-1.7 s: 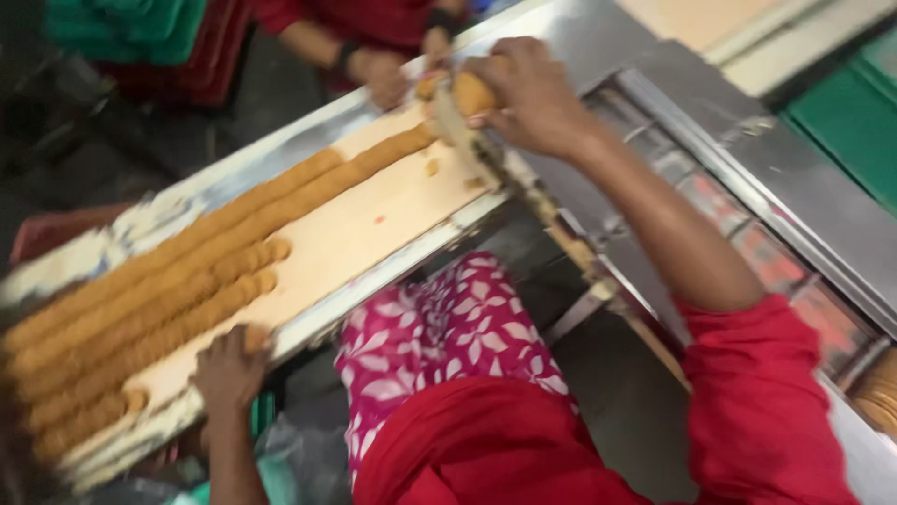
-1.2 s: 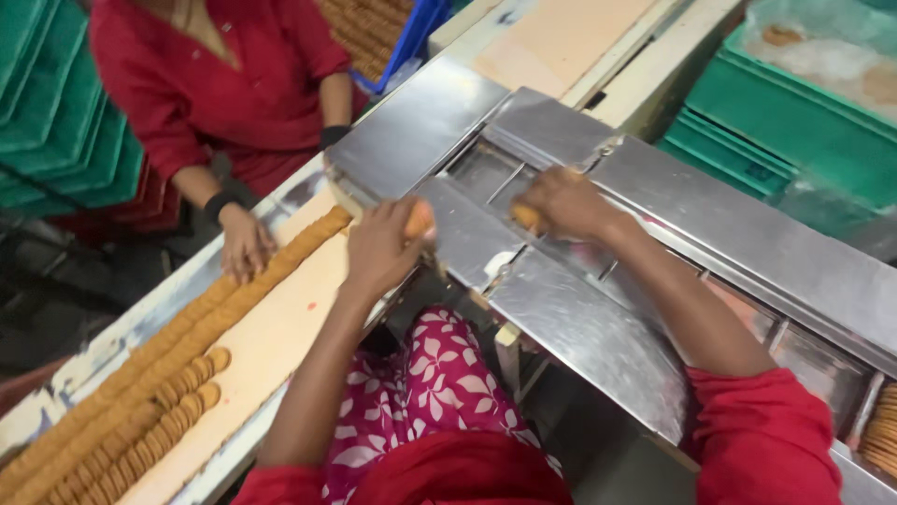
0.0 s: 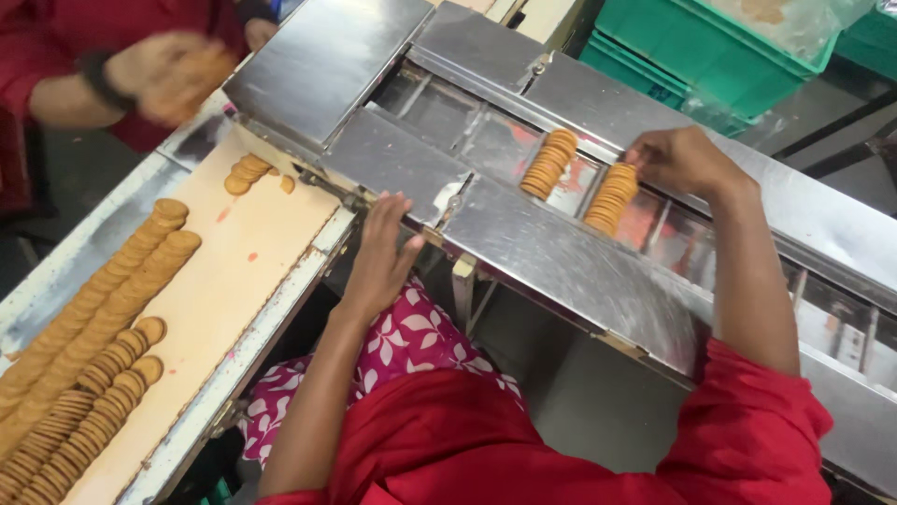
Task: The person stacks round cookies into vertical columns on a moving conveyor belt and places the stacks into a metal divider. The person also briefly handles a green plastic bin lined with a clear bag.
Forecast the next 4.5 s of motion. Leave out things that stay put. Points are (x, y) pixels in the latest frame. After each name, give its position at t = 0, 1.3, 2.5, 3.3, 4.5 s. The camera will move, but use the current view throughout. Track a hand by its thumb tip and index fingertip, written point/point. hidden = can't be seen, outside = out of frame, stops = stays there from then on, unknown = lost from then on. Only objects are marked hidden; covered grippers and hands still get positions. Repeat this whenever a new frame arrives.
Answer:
stack of round cookies: hidden (141, 391) (189, 353) (484, 160) (636, 252)
stack of round cookies: hidden (89, 448) (170, 382) (177, 366) hidden
left hand: (419, 237)/(406, 203) (156, 449)/(122, 435) (206, 375)/(166, 363) (208, 368)/(172, 354) (262, 268)/(238, 241)
right hand: (642, 172)/(634, 157) (221, 344)/(214, 335) (223, 357)/(189, 337) (524, 168)/(492, 131) (271, 263)/(260, 248)

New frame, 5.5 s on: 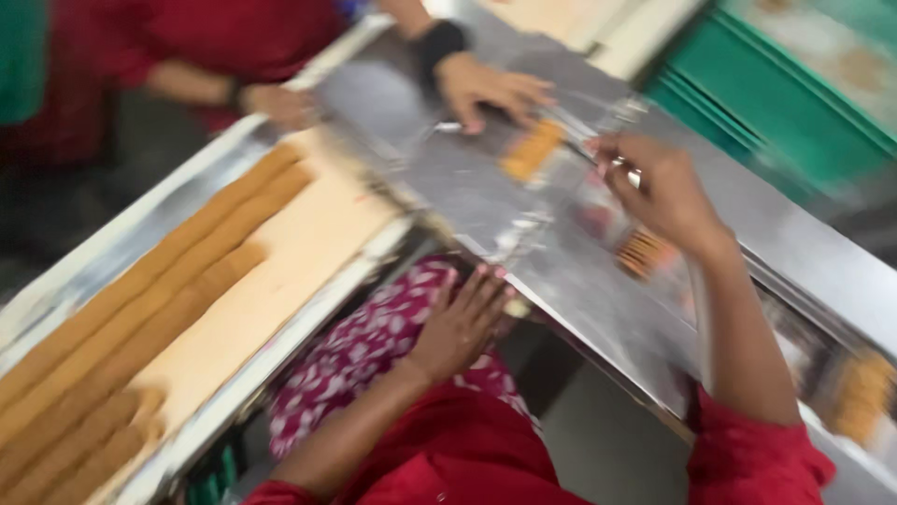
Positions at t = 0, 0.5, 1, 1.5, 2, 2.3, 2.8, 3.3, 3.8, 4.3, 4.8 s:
stack of round cookies: hidden (263, 267) (257, 266) (272, 267) (457, 94) (584, 205) (622, 212) hidden hidden hidden hidden
stack of round cookies: hidden (190, 321) (219, 293) (231, 298) (354, 200) (536, 135) (568, 175) hidden hidden hidden hidden
stack of round cookies: hidden hidden hidden hidden hidden hidden hidden hidden (168, 398) (186, 382) (251, 335)
stack of round cookies: hidden hidden hidden hidden hidden hidden hidden hidden (56, 482) (98, 446) (193, 374)
left hand: (500, 330)/(506, 284) (197, 350)/(175, 326) (251, 303)/(212, 283) (267, 302)/(236, 279) (369, 214)/(346, 183) (546, 152)/(528, 124) (556, 239)/(543, 184) (387, 377)/(386, 338) outside/(19, 503) (112, 466)/(75, 450) (225, 381)/(183, 362)
right hand: (608, 174)/(592, 148) (305, 266)/(293, 227) (286, 284)/(260, 252) (277, 296)/(256, 267) (467, 132)/(459, 77) (592, 224)/(571, 186) (664, 162)/(647, 121) (311, 274)/(302, 273) (228, 378)/(223, 363) (208, 393)/(186, 361) (262, 351)/(232, 322)

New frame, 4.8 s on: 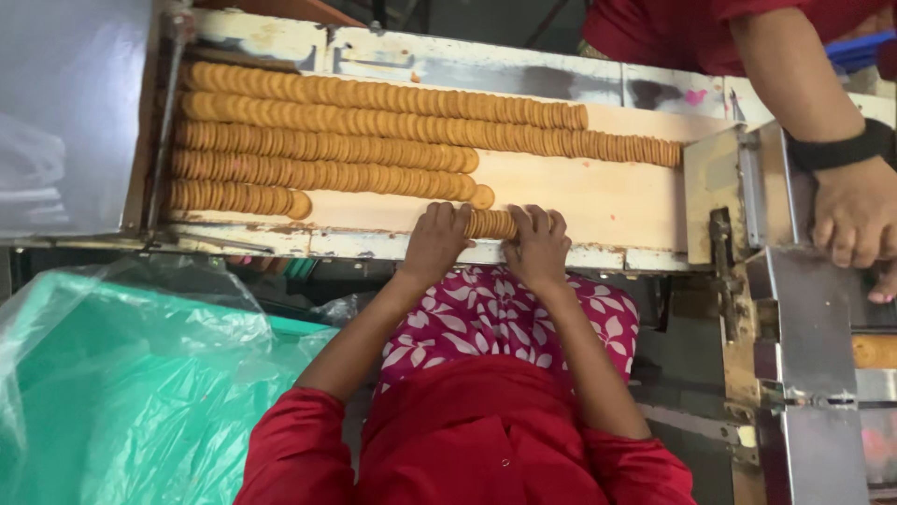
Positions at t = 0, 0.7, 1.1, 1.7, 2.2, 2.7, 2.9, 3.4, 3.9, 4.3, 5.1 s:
stack of round cookies: (502, 224) (530, 213) (880, 207) (852, 351) hidden hidden hidden hidden hidden hidden hidden
stack of round cookies: (465, 222) (493, 214) (708, 226) outside hidden hidden hidden hidden hidden hidden hidden
stack of round cookies: hidden hidden hidden hidden hidden (492, 184) (480, 178) (522, 208) (529, 212) outside outside
stack of round cookies: hidden hidden hidden hidden hidden (429, 176) (415, 172) (481, 199) (499, 208) (789, 247) outside
left hand: (472, 245)/(467, 205) (497, 237)/(495, 201) (691, 247)/(707, 208) outside (699, 395)/(736, 357) (430, 223)/(437, 193) (378, 179)/(395, 159) (498, 223)/(500, 186) (500, 225)/(501, 189) (761, 265)/(777, 217) (894, 384)/outside
right hand: (507, 247)/(514, 208) (524, 235)/(537, 199) (864, 247)/outside outside outside (531, 218)/(548, 199) (506, 205)/(518, 174) (512, 228)/(527, 194) (516, 228)/(527, 193) (859, 301)/outside outside

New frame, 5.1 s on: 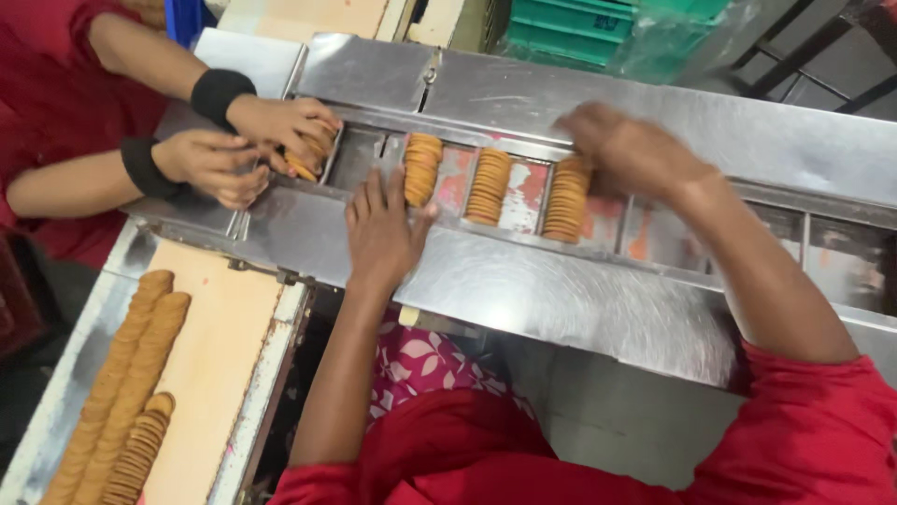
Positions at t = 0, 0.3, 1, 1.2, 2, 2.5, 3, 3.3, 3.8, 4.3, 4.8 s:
stack of round cookies: hidden hidden (190, 390) (182, 396) (187, 417) (169, 434) (154, 436) (153, 430) (156, 450) (156, 461) (144, 377)
stack of round cookies: hidden hidden (127, 481) (125, 476) (119, 494) outside outside (103, 501) outside (129, 504) (128, 460)
left hand: (435, 206)/(394, 166) (429, 314)/(403, 263) outside (121, 504)/(107, 493) (182, 448)/(124, 455) (188, 449)/(120, 458) (169, 429)/(123, 451) (160, 422)/(125, 447) (183, 466)/(125, 468) (184, 477)/(131, 482) (158, 431)/(132, 435)
right hand: (594, 172)/(557, 127) (505, 215)/(469, 195) (228, 360)/(207, 350) (208, 379)/(190, 369) (190, 395)/(164, 393) (186, 425)/(147, 416) (168, 421)/(141, 415) (188, 423)/(149, 414) (183, 456)/(142, 425) (189, 471)/(132, 466) (189, 373)/(142, 350)

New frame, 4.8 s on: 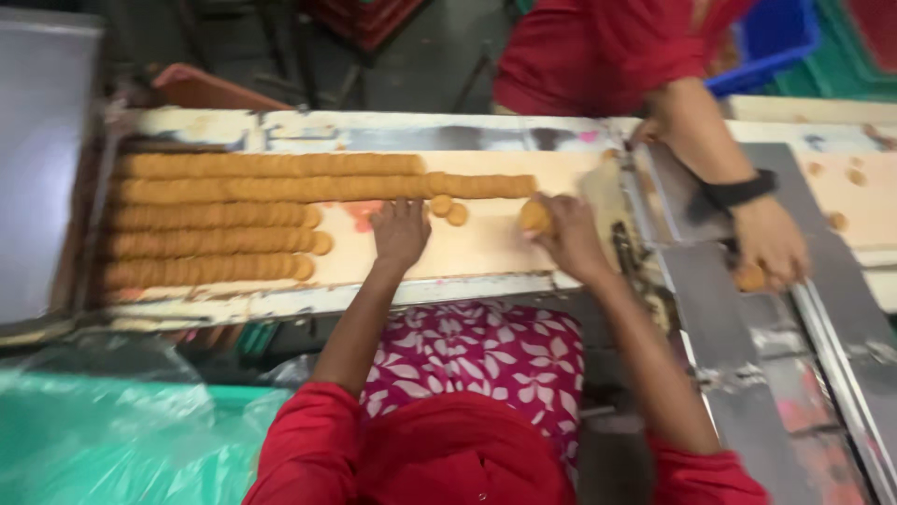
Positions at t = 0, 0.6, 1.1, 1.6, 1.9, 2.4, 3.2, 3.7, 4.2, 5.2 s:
stack of round cookies: (534, 216) (842, 402) outside hidden hidden hidden hidden hidden hidden hidden
stack of round cookies: (406, 215) (438, 228) (436, 234) (433, 240) (432, 234) (465, 253) (812, 324) (811, 354) hidden hidden
pair of round cookies: (448, 210) (448, 210) (448, 210) (474, 207) (463, 221) (480, 266) hidden hidden hidden hidden
stack of round cookies: hidden hidden hidden hidden hidden hidden hidden hidden (285, 264) (361, 258)
stack of round cookies: hidden hidden hidden hidden hidden hidden hidden hidden (210, 263) (322, 271)
left hand: (426, 221)/(415, 203) (440, 242)/(433, 222) (437, 232)/(432, 218) (454, 254)/(451, 229) (453, 253)/(449, 224) (468, 270)/(471, 238) (782, 326)/(817, 278) (647, 383)/(673, 342) (382, 332)/(385, 314) (317, 283)/(313, 258)
right hand: (529, 239)/(538, 197) (817, 423)/(833, 376) outside (482, 230)/(486, 200) (474, 236)/(464, 213) (486, 273)/(488, 246) (818, 321)/(824, 302) (857, 280)/(864, 256) (415, 258)/(415, 255) (395, 273)/(389, 236)

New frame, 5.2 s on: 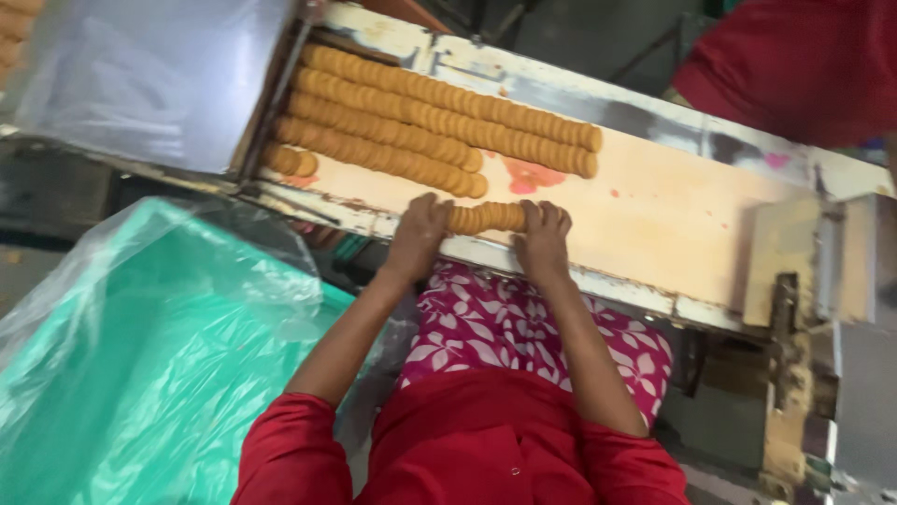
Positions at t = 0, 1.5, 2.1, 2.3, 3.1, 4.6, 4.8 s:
stack of round cookies: (507, 217) outside outside outside outside hidden hidden
stack of round cookies: (462, 219) (769, 265) outside outside outside hidden hidden
left hand: (443, 228)/(448, 202) (714, 271)/(727, 230) outside outside outside (427, 207)/(438, 181) (407, 184)/(422, 161)
right hand: (515, 239)/(523, 200) (865, 277)/outside outside outside outside (550, 225)/(565, 208) (528, 227)/(547, 200)

